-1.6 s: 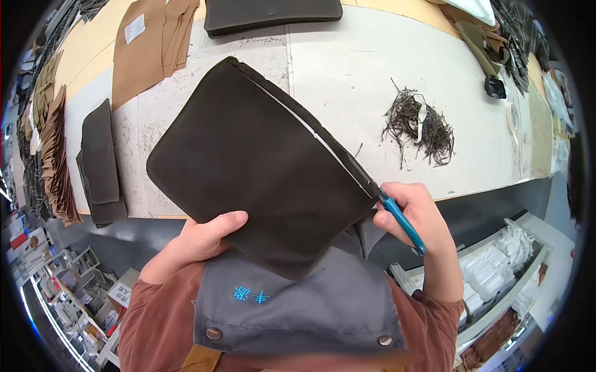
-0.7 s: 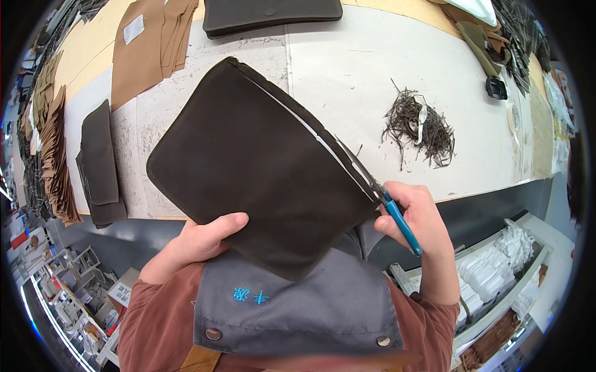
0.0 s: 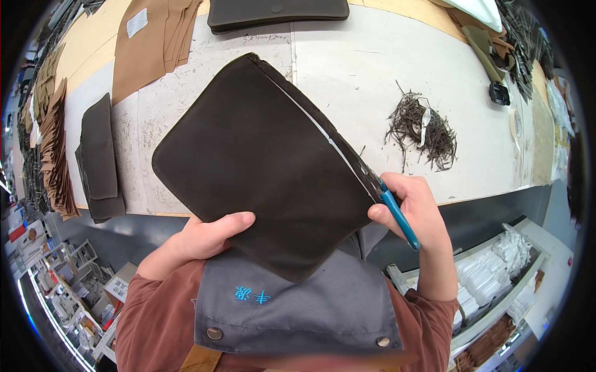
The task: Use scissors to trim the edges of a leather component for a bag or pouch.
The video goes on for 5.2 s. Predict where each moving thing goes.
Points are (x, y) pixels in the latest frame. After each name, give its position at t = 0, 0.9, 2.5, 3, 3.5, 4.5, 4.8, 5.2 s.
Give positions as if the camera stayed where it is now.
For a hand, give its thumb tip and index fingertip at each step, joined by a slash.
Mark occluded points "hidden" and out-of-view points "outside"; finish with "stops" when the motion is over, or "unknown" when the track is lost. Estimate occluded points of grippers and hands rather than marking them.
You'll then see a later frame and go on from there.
dark brown leather pouch piece: (266, 166) (268, 164) (275, 165) (279, 168) (282, 168) (290, 168) stops
teal-handled scissors: (383, 189) (382, 190) (385, 178) (385, 177) (385, 177) (388, 163) stops
left hand: (249, 219)/(260, 188) (250, 216)/(262, 183) (263, 214)/(276, 186) (266, 212)/(280, 184) unknown
right hand: (357, 215)/(393, 204) (358, 217)/(394, 209) (360, 201)/(396, 193) (360, 198)/(397, 192) (361, 198)/(396, 195) (364, 187)/(399, 177) (362, 186)/(399, 179) (361, 186)/(398, 182)

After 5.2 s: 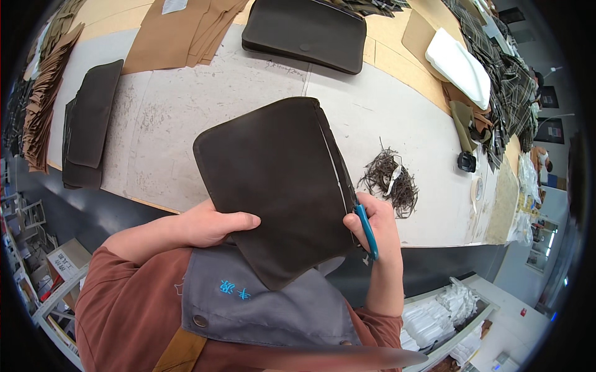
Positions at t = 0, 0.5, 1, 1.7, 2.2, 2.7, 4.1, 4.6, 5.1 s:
teal-handled scissors: (358, 204) (361, 201) (359, 192) (361, 191) (359, 191) (359, 193) (357, 176) stops
right hand: (334, 217)/(363, 221) (342, 218)/(365, 219) (333, 206)/(365, 203) (338, 206)/(368, 204) (334, 210)/(365, 208) (335, 209)/(365, 209) (331, 192)/(363, 195) stops

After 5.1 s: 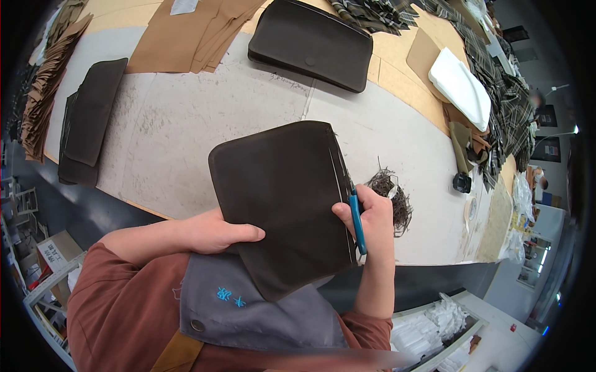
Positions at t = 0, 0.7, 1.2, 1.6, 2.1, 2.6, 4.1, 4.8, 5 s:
dark brown leather pouch piece: (283, 205) (275, 202) (251, 184) (246, 199) stops
teal-handled scissors: (353, 193) (362, 195) (359, 241) (348, 212) (337, 205) (345, 215) (331, 213) stops
left hand: (261, 232)/(276, 222) (253, 229)/(268, 216) (215, 212)/(234, 185) (197, 212)/(203, 178) (277, 178)/(285, 168) (277, 182)/(284, 178) stops
right hand: (325, 207)/(359, 212) (341, 206)/(364, 213) (340, 257)/(355, 252) (317, 217)/(331, 212) (307, 213)/(321, 208) (325, 242)/(359, 220) (311, 246)/(353, 232) (315, 246)/(358, 236) (317, 245)/(360, 235)

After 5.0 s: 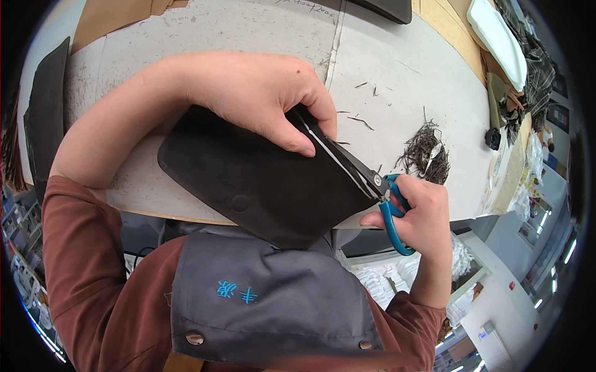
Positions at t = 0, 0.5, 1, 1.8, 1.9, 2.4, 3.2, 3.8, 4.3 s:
dark brown leather pouch piece: (264, 173) (263, 173) (264, 172) (267, 162) (264, 162) (251, 160) (242, 162) (240, 172) (246, 168)
teal-handled scissors: (382, 187) (380, 183) (395, 183) (382, 136) (387, 134) stops
left hand: (304, 153)/(314, 143) (302, 154)/(314, 142) (306, 153)/(315, 140) (283, 78)/(288, 76) (266, 63)/(275, 61) (201, 95)/(216, 80) (232, 109)/(260, 98) (222, 105)/(234, 82) (209, 113)/(222, 94)
right hand: (358, 225)/(406, 209) (355, 222)/(405, 199) (363, 213)/(408, 199) (388, 164)/(407, 159) (390, 157)/(407, 148) (315, 117)/(321, 96) (312, 129)/(297, 104) (314, 115)/(315, 111) (264, 108)/(261, 98)

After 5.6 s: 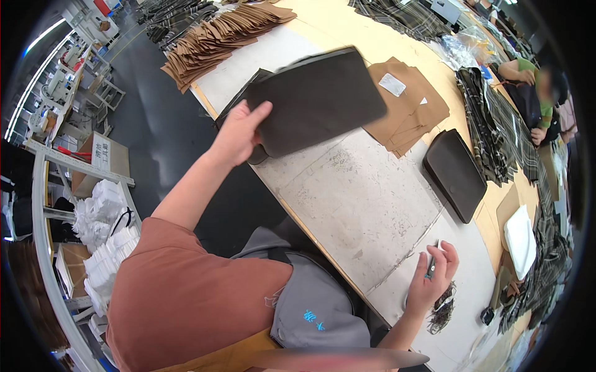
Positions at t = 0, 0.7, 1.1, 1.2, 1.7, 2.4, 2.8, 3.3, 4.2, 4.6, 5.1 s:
dark brown leather pouch piece: (315, 100) (292, 105) stops
teal-handled scissors: (431, 268) (431, 268) (431, 268) (431, 268) (431, 268) (431, 268) (431, 268) (431, 268) (431, 268) (436, 280) (438, 283)
dark brown leather pouch piece: (456, 174) (456, 174) (456, 174) (455, 171) (454, 172) (504, 154) (409, 261) (369, 276) (369, 230) (358, 230) (350, 222)
left hand: (271, 107)/(277, 103) (435, 185)/(447, 179) (448, 198)/(451, 191) (445, 193)/(449, 189) (444, 192)/(451, 191) (471, 157)/(480, 157) (377, 261)/(395, 266) (359, 269)/(362, 267) (341, 255)/(356, 251) (335, 246)/(347, 242) (326, 241)/(340, 229)
right hand: (424, 256)/(431, 249) (399, 270)/(405, 267) (413, 275)/(425, 268) (414, 275)/(424, 267) (428, 250)/(444, 234) (451, 222)/(459, 199) (428, 281)/(426, 264) (404, 287)/(393, 276) (425, 295)/(434, 289) (420, 295)/(436, 291) (410, 244)/(438, 237)

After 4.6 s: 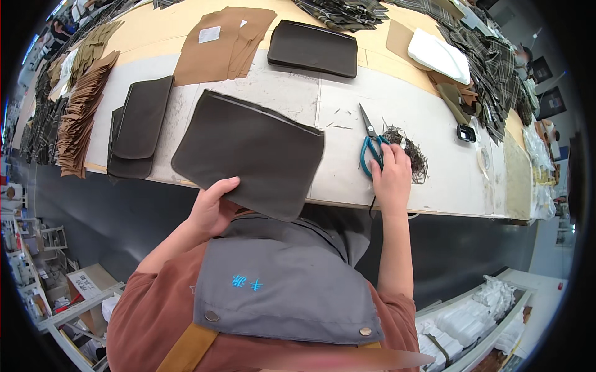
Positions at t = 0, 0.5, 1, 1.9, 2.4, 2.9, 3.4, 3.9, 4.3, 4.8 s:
teal-handled scissors: (373, 138) (380, 139) (384, 142) (396, 140) (372, 143) (368, 185) (360, 199) (362, 202) stops
dark brown leather pouch piece: (250, 153) (241, 153) (244, 152) (282, 162) (281, 155) (258, 153) stops
left hand: (234, 179)/(248, 169) (223, 181)/(232, 164) (229, 179)/(237, 165) (249, 172)/(264, 167) (255, 186)/(260, 168) (231, 188)/(236, 165) (229, 191)/(235, 169) (233, 190)/(239, 169) (234, 190)/(240, 169) (236, 187)/(243, 167)
right hand: (372, 161)/(383, 146) (319, 128)/(342, 104) (389, 162)/(398, 154) (375, 158)/(384, 153) (341, 163)/(352, 156) (352, 204)/(362, 189) (352, 217)/(367, 207) (353, 220)/(371, 211) (353, 222)/(375, 214) (353, 225)/(378, 215)

